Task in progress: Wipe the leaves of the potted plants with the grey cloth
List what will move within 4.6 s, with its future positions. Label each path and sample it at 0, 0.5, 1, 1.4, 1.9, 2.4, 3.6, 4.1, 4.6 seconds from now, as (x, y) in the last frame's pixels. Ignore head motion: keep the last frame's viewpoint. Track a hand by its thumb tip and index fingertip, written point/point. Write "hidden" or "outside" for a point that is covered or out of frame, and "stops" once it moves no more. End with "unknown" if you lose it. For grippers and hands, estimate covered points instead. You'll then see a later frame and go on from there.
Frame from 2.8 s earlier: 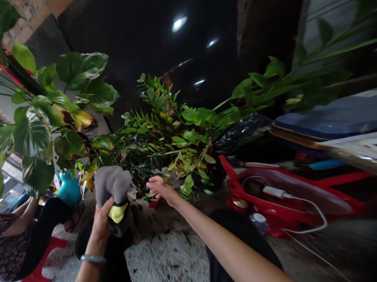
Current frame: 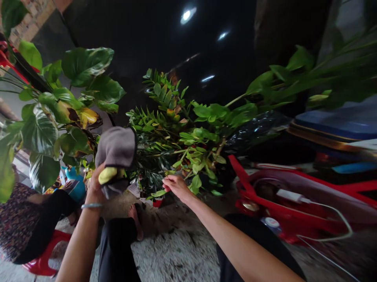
grey and yellow cloth: (115, 161) (139, 155) (141, 181) (140, 194) (127, 187) hidden (160, 187) (157, 218) (176, 182)
left hand: (115, 166)/(115, 166) (135, 155)/(135, 153) (134, 175)/(135, 170) (139, 192)/(139, 189) (129, 187)/(127, 185) unknown
right hand: (162, 180)/(163, 184) (161, 182)/(163, 185) (163, 183)/(166, 187) (162, 181)/(163, 186) (162, 181)/(162, 184) (162, 180)/(161, 184) (198, 163)/(194, 169) unknown

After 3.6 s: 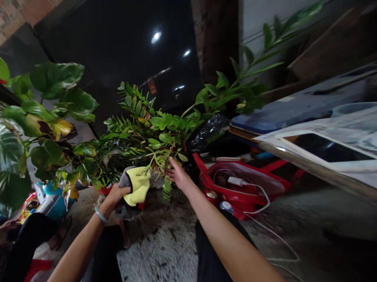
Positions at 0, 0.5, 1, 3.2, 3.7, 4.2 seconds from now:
grey and yellow cloth: (135, 190) (130, 219) (144, 183) (120, 169) (118, 173) (117, 187)
left hand: (132, 192)/(134, 190) (124, 213)/(128, 203) (142, 176)/(144, 173) (116, 168)/(116, 164) (116, 169)/(115, 167) (114, 181)/(114, 176)

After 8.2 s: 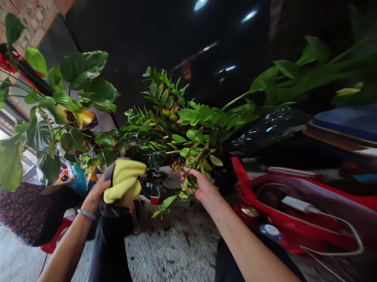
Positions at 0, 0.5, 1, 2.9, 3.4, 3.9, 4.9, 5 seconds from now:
grey and yellow cloth: (122, 185) (133, 204) (121, 182) (124, 164) hidden hidden (127, 157) (137, 181)
left hand: (116, 182)/(119, 174) (120, 202)/(128, 196) (120, 183)/(118, 183) (117, 170)/(115, 169) unknown

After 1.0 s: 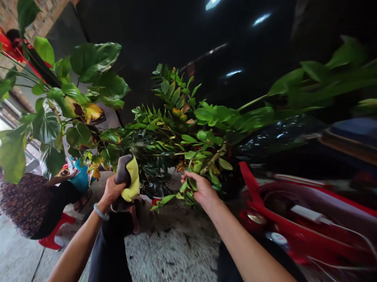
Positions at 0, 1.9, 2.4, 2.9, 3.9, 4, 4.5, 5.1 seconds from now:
grey and yellow cloth: (127, 180) (132, 162) hidden hidden (135, 155) (144, 180) (145, 163) (122, 169)
left hand: (126, 181)/(123, 181) (124, 168)/(122, 166) unknown

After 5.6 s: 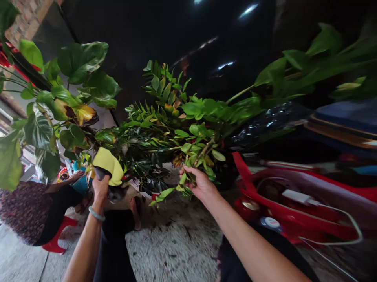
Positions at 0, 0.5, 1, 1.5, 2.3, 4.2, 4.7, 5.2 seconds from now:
grey and yellow cloth: (109, 171) (117, 203) (120, 210) (120, 215) (141, 245) (113, 185) (117, 179) (138, 172)
left hand: (110, 176)/(108, 173) (115, 201)/(114, 200) (119, 210)/(120, 206) (112, 222)/(111, 213) (128, 251)/(128, 229) unknown
right hand: (182, 168)/(184, 167) (178, 162)/(179, 165) (125, 213)/(130, 198) (136, 218)/(143, 215) (158, 215)/(155, 206) (116, 194)/(120, 183) (120, 183)/(123, 172) (137, 176)/(148, 164)

